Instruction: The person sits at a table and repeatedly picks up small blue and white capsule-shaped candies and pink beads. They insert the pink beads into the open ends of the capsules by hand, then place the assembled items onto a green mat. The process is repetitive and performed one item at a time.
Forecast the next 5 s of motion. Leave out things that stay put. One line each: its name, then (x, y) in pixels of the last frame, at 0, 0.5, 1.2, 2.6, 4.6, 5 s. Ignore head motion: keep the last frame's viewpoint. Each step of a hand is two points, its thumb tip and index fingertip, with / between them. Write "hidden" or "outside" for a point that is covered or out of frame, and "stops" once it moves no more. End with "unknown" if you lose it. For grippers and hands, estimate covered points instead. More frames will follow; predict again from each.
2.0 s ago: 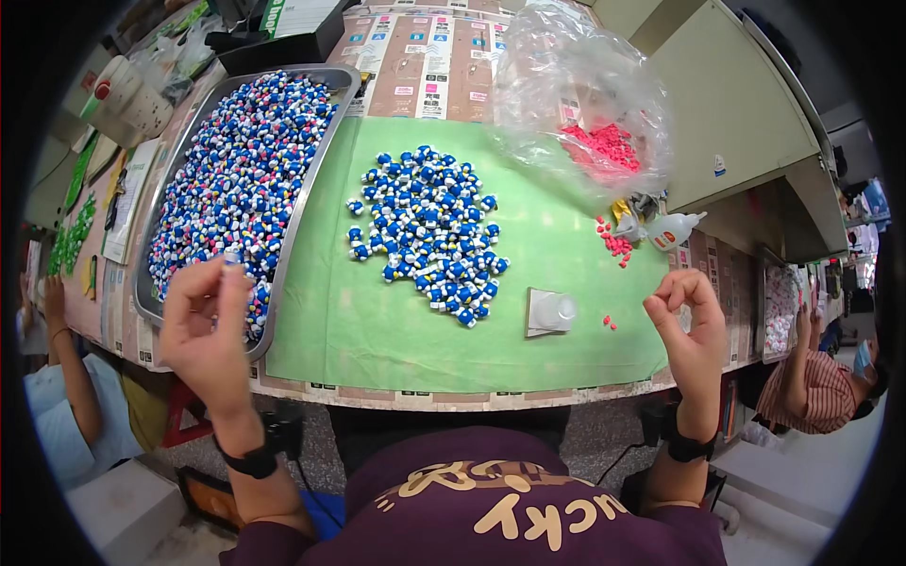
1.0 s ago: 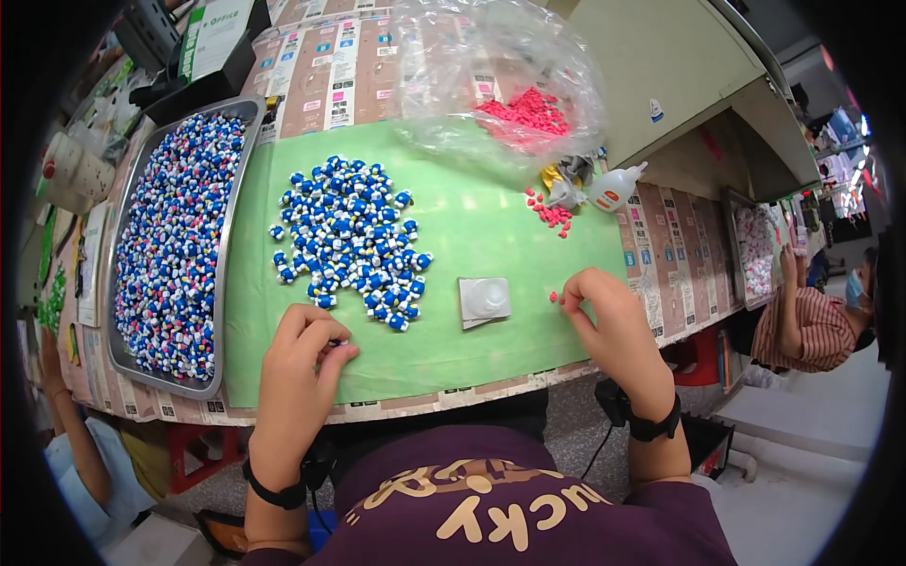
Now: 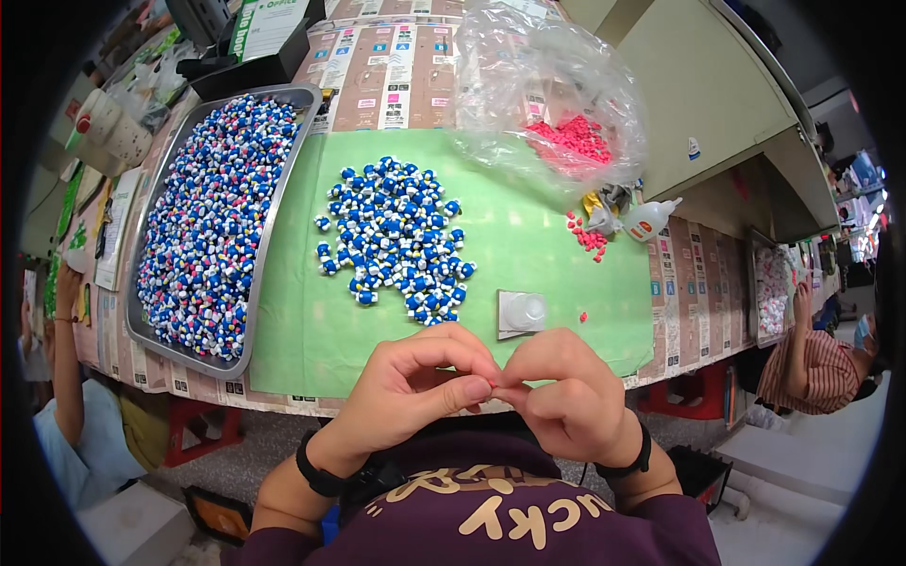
blue and white capsule toy: (464, 362) (483, 358) (448, 332) (222, 302) hidden hidden
blue and white capsule toy: hidden hidden hidden hidden (367, 314) (348, 309)
small pink bead: (494, 388) (514, 357) (538, 315) hidden hidden hidden
left hand: (482, 390)/(495, 377) (474, 368)/(492, 350) (440, 352)/(442, 318) (218, 314)/(209, 308) (357, 319)/(359, 307) (337, 313)/(346, 298)
right hand: (505, 400)/(524, 404) (550, 352)/(563, 352) (562, 316)/(580, 317) (612, 312)/(617, 310) (610, 291)/(616, 286) (608, 285)/(615, 278)

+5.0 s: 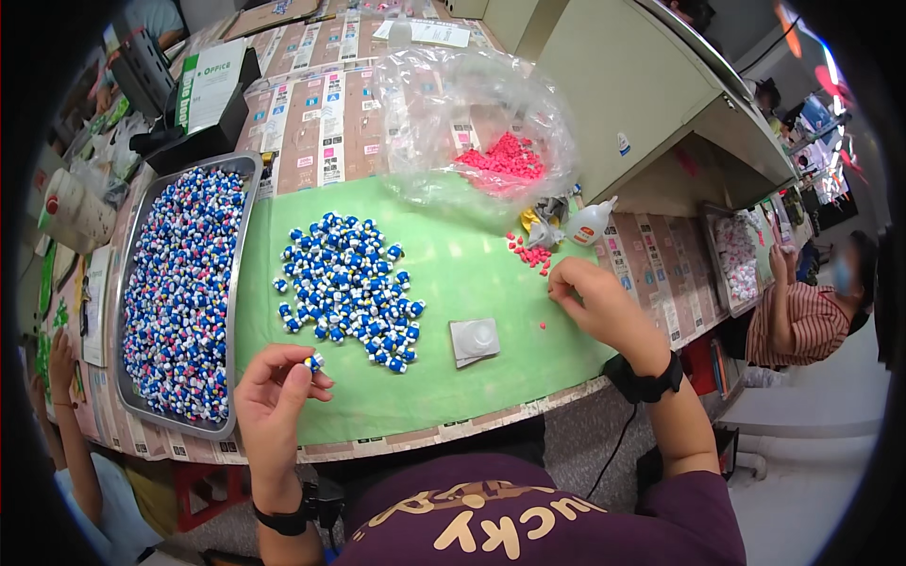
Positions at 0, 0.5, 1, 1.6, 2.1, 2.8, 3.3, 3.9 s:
blue and white capsule toy: (313, 362) hidden hidden (405, 370) (412, 361) (425, 371) (168, 358) hidden
small pink bead: (548, 291) (467, 390) (458, 401) (472, 368) (482, 341) hidden hidden hidden
left hand: (303, 367)/(309, 353) (450, 395)/(460, 380) (447, 412)/(454, 398) (403, 388)/(405, 354) (410, 385)/(400, 353) (427, 396)/(413, 383) (183, 367)/(168, 358) (375, 373)/(374, 364)
right hand: (560, 294)/(564, 286) (503, 386)/(498, 392) (474, 402)/(482, 401) (524, 329)/(515, 330) (502, 338)/(518, 340) (436, 388)/(475, 375) (571, 318)/(585, 313) (556, 321)/(558, 317)

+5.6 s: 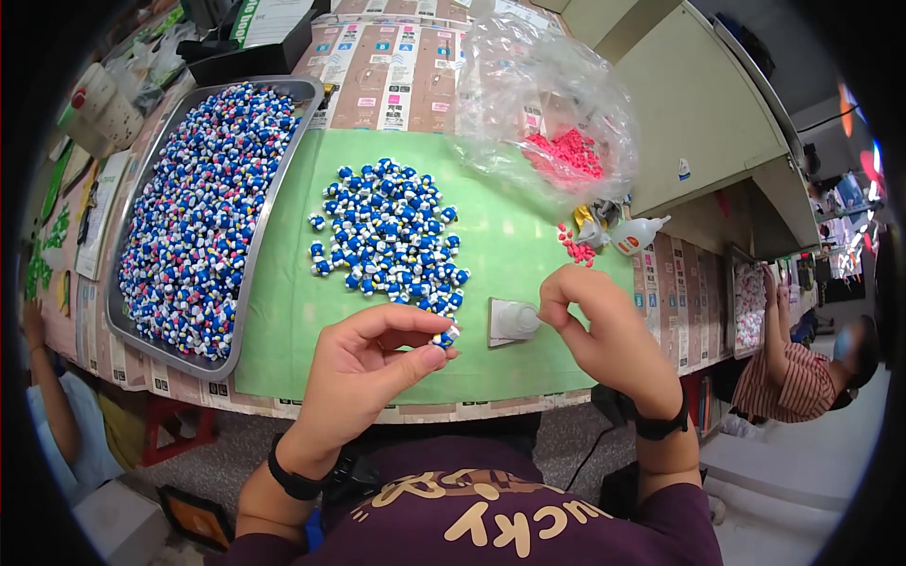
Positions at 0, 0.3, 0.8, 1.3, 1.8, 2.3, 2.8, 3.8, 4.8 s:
blue and white capsule toy: (446, 337) (479, 336) (489, 358) (204, 280) hidden hidden hidden hidden hidden
small pink bead: (539, 317) (503, 347) hidden hidden hidden hidden hidden hidden hidden
handful of pink beads: hidden hidden hidden hidden hidden hidden hidden (596, 153) (574, 319)
left hand: (438, 357)/(442, 320) (473, 358)/(467, 323) (483, 379)/(484, 362) (203, 292)/(189, 288) (339, 271)/(326, 223) (445, 209)/(413, 155) (443, 246)/(432, 200) (405, 263)/(380, 199) (465, 283)/(475, 272)
right hand: (565, 316)/(563, 312) (514, 351)/(550, 360) (494, 363)/(537, 358) (591, 153)/(595, 150) (538, 148)/(556, 142) (520, 144)/(542, 149) (534, 129)/(549, 150) (611, 112)/(614, 144) (605, 257)/(594, 298)

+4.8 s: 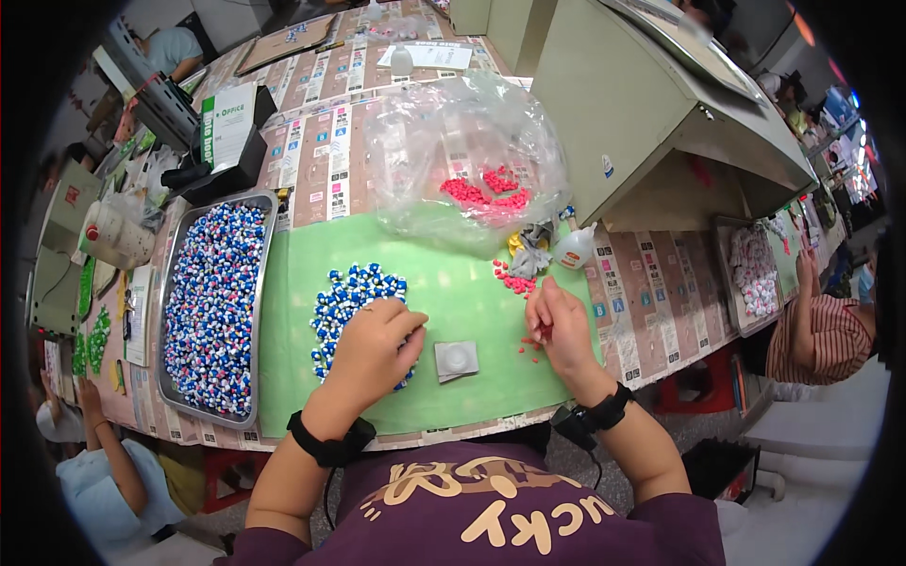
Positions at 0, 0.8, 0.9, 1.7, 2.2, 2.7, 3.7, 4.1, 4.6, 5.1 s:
blue and white capsule toy: hidden (363, 384) (365, 387) (358, 385) (369, 375) (374, 381) (383, 393) (359, 381) (373, 378) (389, 371)
small pink bead: hidden hidden hidden (516, 309) (489, 349) (444, 413) (464, 380) (460, 366) (455, 351) (391, 382)
left hand: (416, 332)/(421, 322) (359, 391)/(363, 376) (360, 395)/(364, 380) (352, 392)/(356, 370) (359, 388)/(366, 365) (432, 420)/(440, 406) (374, 401)/(380, 380) (355, 397)/(351, 373) (368, 397)/(364, 373) (387, 393)/(377, 371)
right hand: (549, 277)/(547, 319) (548, 296)/(516, 313) (556, 287)/(524, 300) (524, 300)/(523, 293) (528, 308)/(527, 303) (449, 415)/(467, 424) (475, 376)/(493, 385) (496, 339)/(484, 347) (471, 347)/(479, 351) (406, 388)/(420, 396)

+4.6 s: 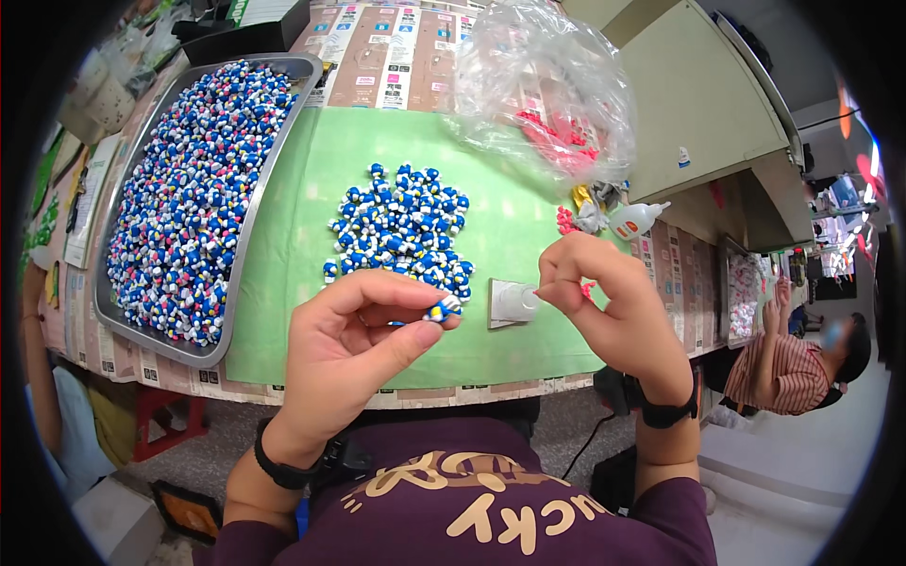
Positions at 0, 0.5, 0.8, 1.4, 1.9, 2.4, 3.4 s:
blue and white capsule toy: (443, 308) (481, 300) (475, 313) hidden hidden hidden hidden
blue and white capsule toy: hidden hidden hidden (340, 312) (346, 308) (365, 301) (417, 283)
small pink bead: (537, 291) (486, 316) hidden hidden hidden hidden hidden
left hand: (428, 335)/(433, 300) (465, 332)/(466, 297) (467, 339)/(464, 321) (181, 251)/(168, 227) (340, 319)/(344, 304) (505, 369)/(521, 351) (419, 305)/(419, 257)
right hand: (553, 291)/(574, 296) (499, 327)/(537, 338) (489, 326)/(533, 337) (569, 267)/(572, 264) (566, 263)/(570, 263) (534, 379)/(563, 377) (550, 286)/(553, 287)

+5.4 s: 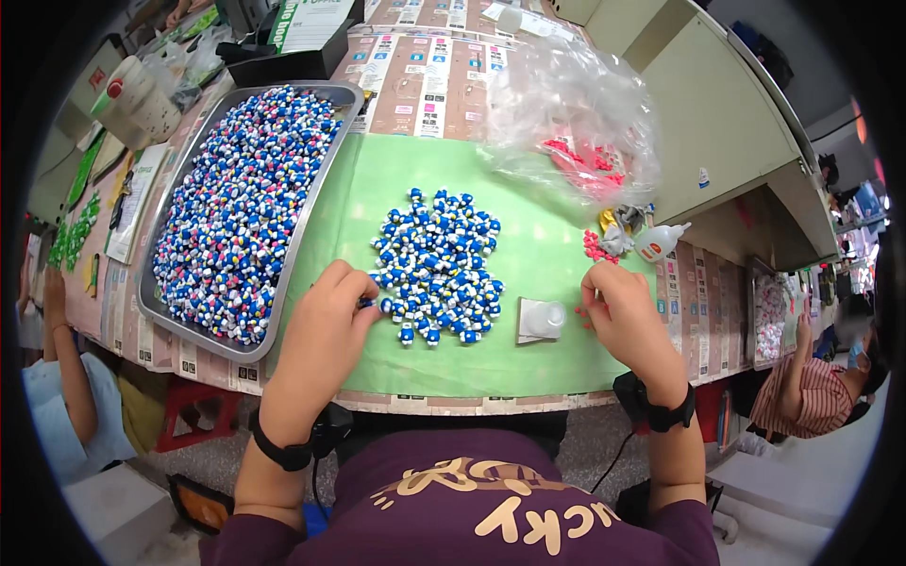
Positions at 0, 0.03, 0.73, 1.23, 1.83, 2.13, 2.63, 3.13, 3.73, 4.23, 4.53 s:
blue and white capsule toy: (367, 301) (366, 302) hidden hidden (478, 314) (522, 318) (525, 325) (223, 263) hidden hidden hidden
small pink bead: (579, 308) (580, 309) (530, 354) (538, 341) (561, 307) (539, 334) hidden hidden hidden hidden hidden
left hand: (375, 309)/(369, 293) (373, 310)/(368, 295) (519, 353)/(521, 349) (507, 346)/(514, 329) (468, 333)/(473, 299) (510, 342)/(505, 309) (509, 347)/(512, 335) (230, 272)/(216, 273) (396, 344)/(395, 328) (399, 328)/(408, 313) (401, 318)/(405, 300)
right hand: (595, 302)/(595, 300) (596, 304)/(596, 300) (538, 357)/(573, 371) (552, 338)/(582, 345) (582, 312)/(588, 313) (550, 337)/(587, 347) (530, 340)/(571, 358) (604, 303)/(615, 302) (587, 306)/(585, 305) (589, 321)/(597, 316) (593, 317)/(602, 314)

